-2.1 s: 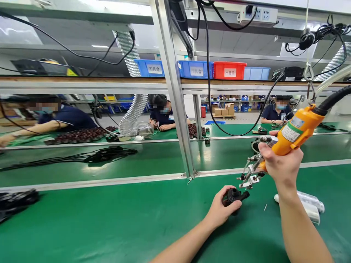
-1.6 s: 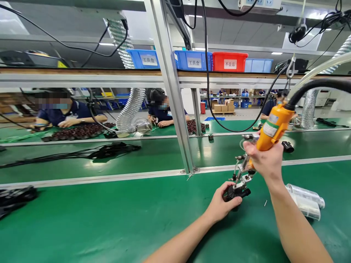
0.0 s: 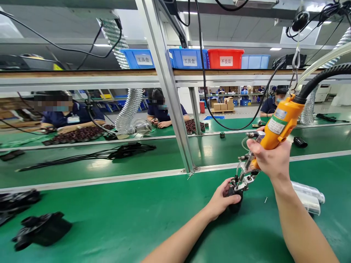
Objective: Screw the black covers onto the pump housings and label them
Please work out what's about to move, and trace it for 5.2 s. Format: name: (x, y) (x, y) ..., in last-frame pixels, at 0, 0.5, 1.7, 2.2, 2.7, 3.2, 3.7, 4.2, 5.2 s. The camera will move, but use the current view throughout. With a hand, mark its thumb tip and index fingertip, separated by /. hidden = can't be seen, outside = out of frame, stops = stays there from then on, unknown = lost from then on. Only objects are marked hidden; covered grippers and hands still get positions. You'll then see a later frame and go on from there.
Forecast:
orange electric screwdriver: (279, 128) (259, 133) (278, 128) (260, 131) (297, 128) (299, 128) (292, 129) (283, 130) (307, 131)
black pump housing: (234, 199) (234, 199) (235, 196) (235, 197) (233, 169) stops
black pump housing: (44, 230) (44, 230) (44, 230) (44, 230) (44, 230) (52, 242) (237, 206) (236, 206) (236, 204)
left hand: (241, 199)/(238, 180) (242, 199)/(239, 183) (242, 200)/(235, 186) (242, 199)/(236, 185) (206, 168)/(205, 161) (89, 205)/(76, 217) (239, 208)/(239, 195) (240, 206)/(240, 191) (241, 206)/(235, 190)
right hand: (246, 140)/(257, 134) (233, 147)/(246, 140) (250, 139)/(260, 135) (235, 146)/(248, 141) (265, 142)/(276, 131) (268, 142)/(276, 132) (258, 144)/(268, 134) (250, 145)/(260, 137) (268, 142)/(279, 135)

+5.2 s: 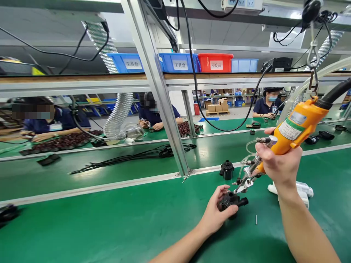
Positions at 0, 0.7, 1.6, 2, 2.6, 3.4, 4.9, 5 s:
orange electric screwdriver: (291, 131) (256, 135) (286, 130) (264, 135) (261, 141) (277, 133) (268, 135) (268, 135)
black pump housing: (230, 204) (231, 204) (230, 207) (229, 207) (229, 208) (229, 204) (232, 180) (232, 180)
left hand: (236, 206)/(230, 191) (240, 208)/(236, 191) (234, 206)/(230, 185) (236, 210)/(234, 188) (233, 206)/(226, 190) (237, 209)/(232, 195) (220, 201)/(211, 188) (216, 197)/(209, 185)
right hand: (257, 143)/(267, 136) (228, 154)/(242, 145) (252, 145)/(262, 137) (235, 153)/(247, 145) (233, 153)/(246, 143) (245, 148)/(256, 139) (252, 144)/(259, 140) (253, 145)/(260, 140)

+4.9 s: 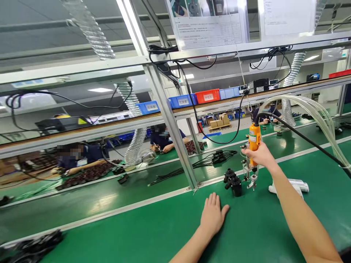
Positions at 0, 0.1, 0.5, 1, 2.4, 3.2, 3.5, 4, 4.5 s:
orange electric screwdriver: (254, 142) (254, 141) (254, 144) (251, 139) (241, 144) (263, 137) (259, 138) (247, 145) (269, 135)
black pump housing: hidden hidden (102, 254) (171, 232) (239, 200) (238, 199) (237, 199) (237, 197) (233, 199)
left hand: (227, 207)/(218, 197) (224, 204)/(216, 194) (177, 198)/(179, 198) (172, 230)/(176, 222) (245, 203)/(243, 195) (246, 206)/(240, 195) (247, 207)/(241, 198) (248, 206)/(242, 194) (241, 204)/(233, 194)
right hand: (242, 151)/(249, 147) (243, 151)/(250, 147) (245, 154)/(247, 149) (243, 147)/(243, 143) (225, 160)/(235, 154) (243, 151)/(251, 143) (240, 153)/(247, 145) (230, 162)/(240, 155) (249, 149)/(257, 142)

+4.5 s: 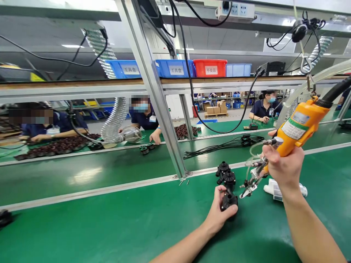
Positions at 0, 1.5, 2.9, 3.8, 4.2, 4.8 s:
orange electric screwdriver: (294, 131) (284, 131) (256, 140) (321, 127) (304, 128) (284, 134)
black pump housing: (230, 205) (231, 204) (233, 206) (208, 172) stops
black pump housing: hidden hidden (87, 231) (166, 225) (193, 223) (234, 205)
left hand: (235, 205)/(226, 192) (237, 207)/(228, 194) (240, 207)/(236, 194) unknown
right hand: (262, 146)/(272, 139) (254, 146)/(264, 139) (229, 160)/(243, 152) (289, 138)/(290, 134) (272, 144)/(277, 138) (254, 153)/(260, 142)

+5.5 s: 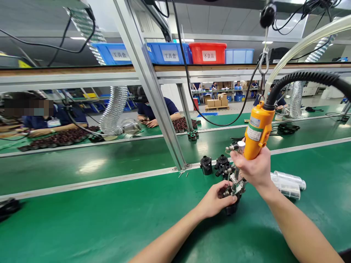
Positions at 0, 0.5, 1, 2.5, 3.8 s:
orange electric screwdriver: (257, 134) (290, 127) (284, 126) (283, 127) (258, 133)
left hand: (239, 201)/(237, 191) (233, 204)/(232, 187) (235, 205)/(234, 190) (228, 206)/(230, 182) (235, 204)/(230, 185)
right hand: (229, 154)/(242, 148) (255, 143)/(265, 135) (248, 145)/(258, 137) (251, 143)/(261, 135) (231, 151)/(243, 143)

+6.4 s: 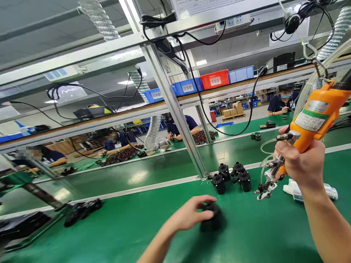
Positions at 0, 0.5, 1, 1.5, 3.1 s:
orange electric screwdriver: (310, 123) (283, 131) (263, 136) (270, 137) (264, 138)
black pump housing: (210, 216) (248, 207) (246, 206) hidden (247, 204)
left hand: (213, 217)/(216, 204) (255, 207)/(253, 197) (256, 207)/(255, 199) unknown
right hand: (275, 142)/(280, 136) (253, 154)/(263, 142) (241, 157)/(253, 154) (245, 154)/(257, 145) (241, 158)/(251, 153)

